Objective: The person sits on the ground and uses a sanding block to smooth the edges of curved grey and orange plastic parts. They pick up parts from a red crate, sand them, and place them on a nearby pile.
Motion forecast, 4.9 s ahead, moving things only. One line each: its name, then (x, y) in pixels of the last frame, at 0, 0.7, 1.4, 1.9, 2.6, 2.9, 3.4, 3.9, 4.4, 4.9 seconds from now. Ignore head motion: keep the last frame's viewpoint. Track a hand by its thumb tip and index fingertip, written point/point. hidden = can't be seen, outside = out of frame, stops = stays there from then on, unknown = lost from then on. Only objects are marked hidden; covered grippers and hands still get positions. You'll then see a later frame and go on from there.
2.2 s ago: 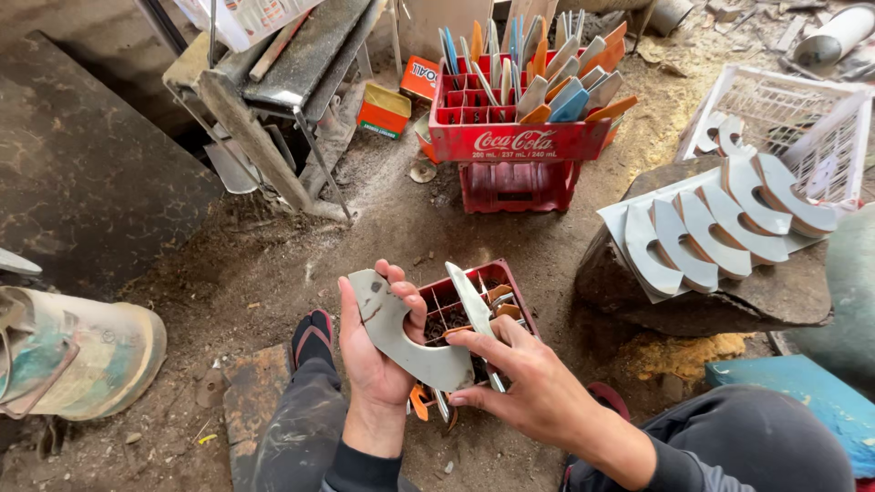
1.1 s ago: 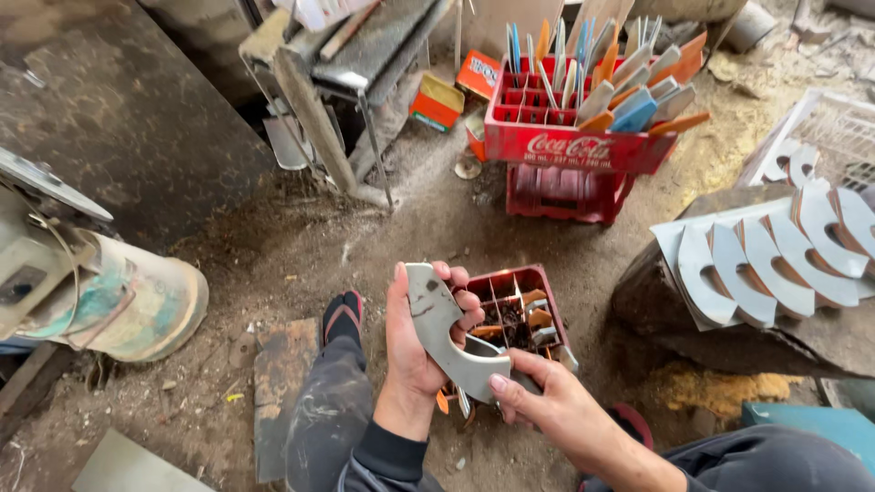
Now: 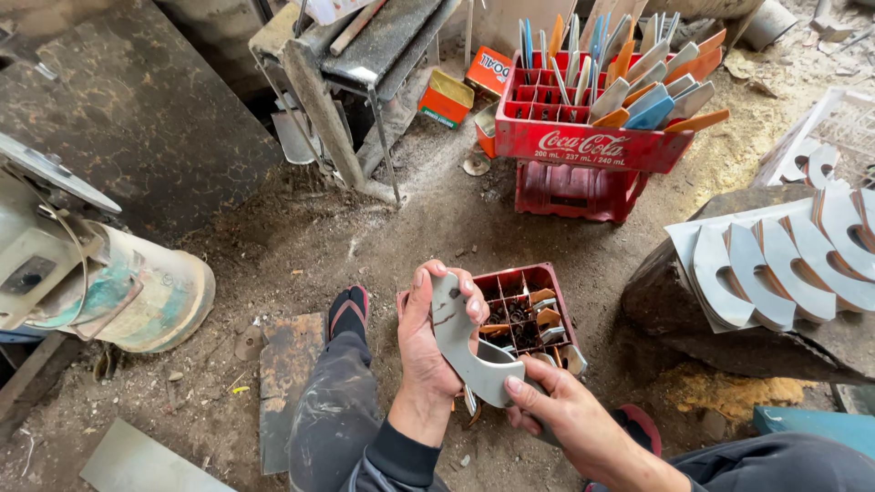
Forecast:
stack of curved grey plastic pieces: (462, 344) (459, 350) (460, 341) (471, 359) (472, 300) (466, 295) (489, 304) (492, 305) (496, 307) (498, 309)
left hand: (417, 272)/(441, 275) (416, 273)/(448, 283) (408, 273)/(429, 278) (450, 278)/(464, 289) (437, 269)/(456, 253) (410, 273)/(444, 248) (423, 270)/(468, 254) (455, 285)/(495, 257) (463, 287)/(501, 260) (468, 288)/(505, 264)
right hand: (508, 379)/(495, 386) (494, 385)/(489, 386) (475, 391)/(480, 368) (553, 327)/(555, 330) (499, 375)/(516, 339) (480, 380)/(489, 344) (521, 347)/(536, 315) (502, 360)/(518, 327) stops

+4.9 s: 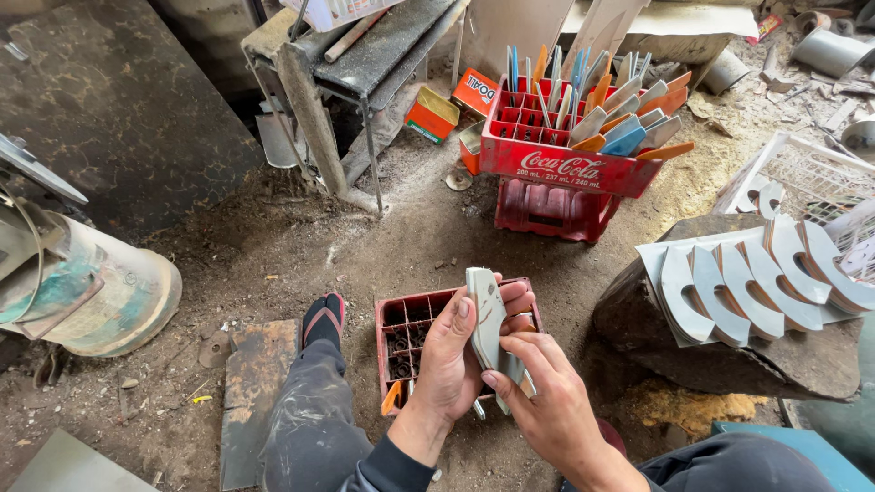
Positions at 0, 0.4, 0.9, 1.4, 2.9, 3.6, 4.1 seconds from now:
stack of curved grey plastic pieces: (488, 320) (485, 320) (486, 320) (470, 331) (461, 344) (452, 332) (458, 338)
left hand: (462, 297)/(497, 276) (460, 297)/(493, 276) (461, 300)/(493, 279) (435, 286)/(468, 282) (442, 293)/(476, 282) (414, 288)/(452, 280) (422, 291)/(456, 285)
right hand: (488, 375)/(503, 342) (488, 376)/(501, 341) (489, 375)/(503, 344) (477, 391)/(491, 344) (476, 416)/(488, 360) (483, 397)/(489, 353) (485, 403)/(481, 365)

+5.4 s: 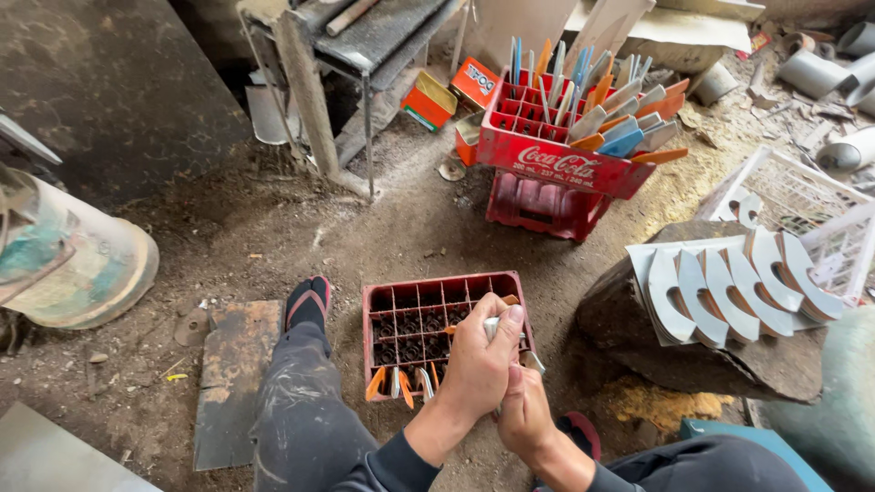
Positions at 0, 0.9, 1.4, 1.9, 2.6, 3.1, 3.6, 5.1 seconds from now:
stack of curved grey plastic pieces: (498, 332) (470, 376) (460, 355) (471, 322) (459, 332) (463, 344) (497, 333) (788, 230)
left hand: (517, 305)/(510, 332) (465, 267)/(456, 310) (446, 264)/(467, 302) (473, 292)/(489, 279) (431, 271)/(462, 308) (437, 258)/(452, 298) (456, 264)/(499, 278) (461, 278)/(476, 278)
right hand: (514, 362)/(481, 388) (471, 387)/(449, 389) (477, 403)/(468, 396) (491, 356)/(482, 351) (473, 392)/(494, 400) (465, 401)/(488, 405) (530, 345)/(513, 348) (764, 232)/(787, 219)

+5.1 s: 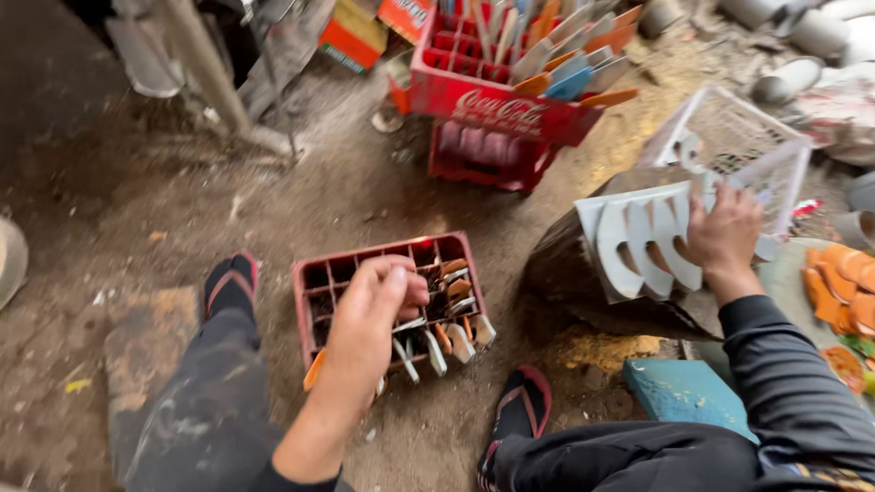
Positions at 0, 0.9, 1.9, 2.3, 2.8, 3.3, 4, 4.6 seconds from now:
stack of curved grey plastic pieces: (714, 194) (702, 220) stops
stack of orange and grey plastic pieces: (454, 268) (448, 286) (442, 283) (438, 280) (450, 304) (462, 321) (443, 318) (441, 314)
left hand: (393, 275)/(412, 271) (280, 264)/(306, 257) (338, 268)/(359, 264) (453, 326)/(413, 261) (475, 313)/(453, 283) (439, 298)/(462, 277) (419, 284)/(448, 279) (415, 274)/(430, 278)
right hand: (695, 199)/(716, 186) (435, 302)/(432, 282) (435, 218)/(442, 217) (423, 269)/(410, 225) (479, 342)/(464, 302) (481, 341)/(469, 340) (465, 360)/(465, 361) (435, 358)/(453, 359)

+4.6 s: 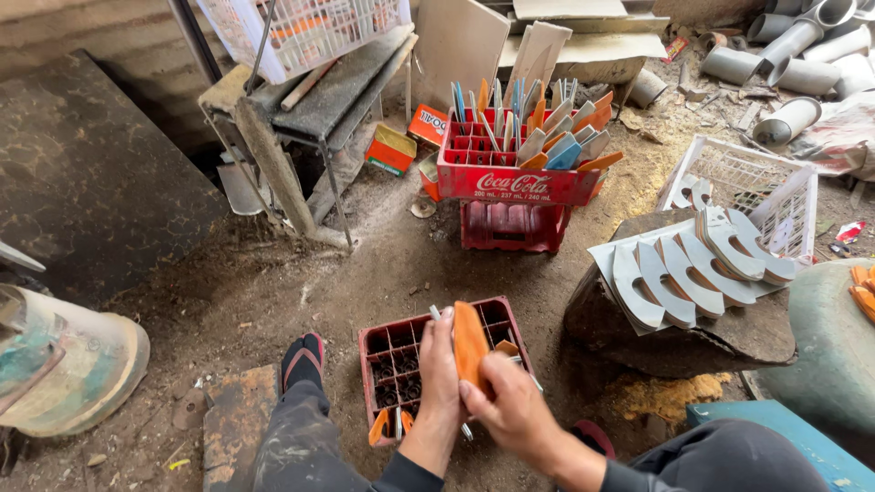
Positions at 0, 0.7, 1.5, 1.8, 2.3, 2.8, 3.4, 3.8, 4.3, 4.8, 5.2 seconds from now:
left hand: (440, 313)/(455, 318) (413, 314)/(450, 310) (426, 307)/(450, 301) (446, 319)/(468, 311) (445, 320)/(474, 304) (447, 330)/(473, 305) (447, 333)/(473, 307) (446, 333)/(471, 307) (441, 327)/(464, 309) (443, 331)/(470, 308) (445, 335)/(472, 309)
right hand: (464, 384)/(481, 386) (467, 402)/(484, 370) (488, 374)/(497, 360) (478, 388)/(495, 365) (483, 383)/(499, 356) (481, 386)/(495, 360) (478, 392)/(490, 363) (482, 391)/(492, 362) (491, 379)/(501, 351) (484, 391)/(493, 363) (483, 393)/(493, 364)

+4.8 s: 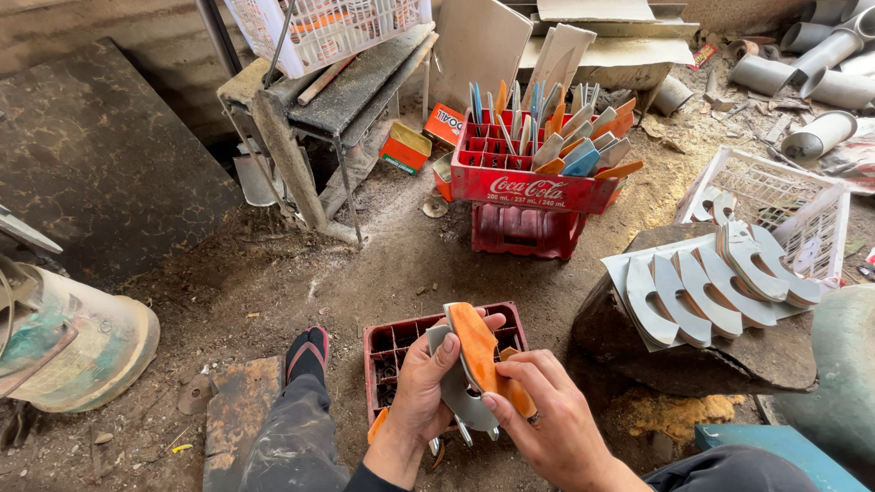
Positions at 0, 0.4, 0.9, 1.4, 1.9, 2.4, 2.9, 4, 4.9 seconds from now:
stack of orange and grey plastic pieces: (477, 358) (477, 359) (478, 360) (478, 359) (464, 374) (452, 370) (434, 374) (452, 380) (448, 373)
left hand: (450, 335)/(479, 311) (452, 339)/(481, 313) (456, 343)/(481, 314) (455, 341)/(477, 313) (436, 377)/(473, 336) (417, 356)/(459, 328) (384, 325)/(428, 307) (424, 325)/(443, 336) (430, 338)/(435, 334)
right hand: (489, 398)/(500, 370) (488, 401)/(500, 371) (489, 401)/(499, 375) (493, 399)/(502, 372) (481, 410)/(498, 378) (470, 423)/(490, 379) (460, 443)/(487, 380) (451, 459)/(469, 426) (470, 443)/(481, 429)

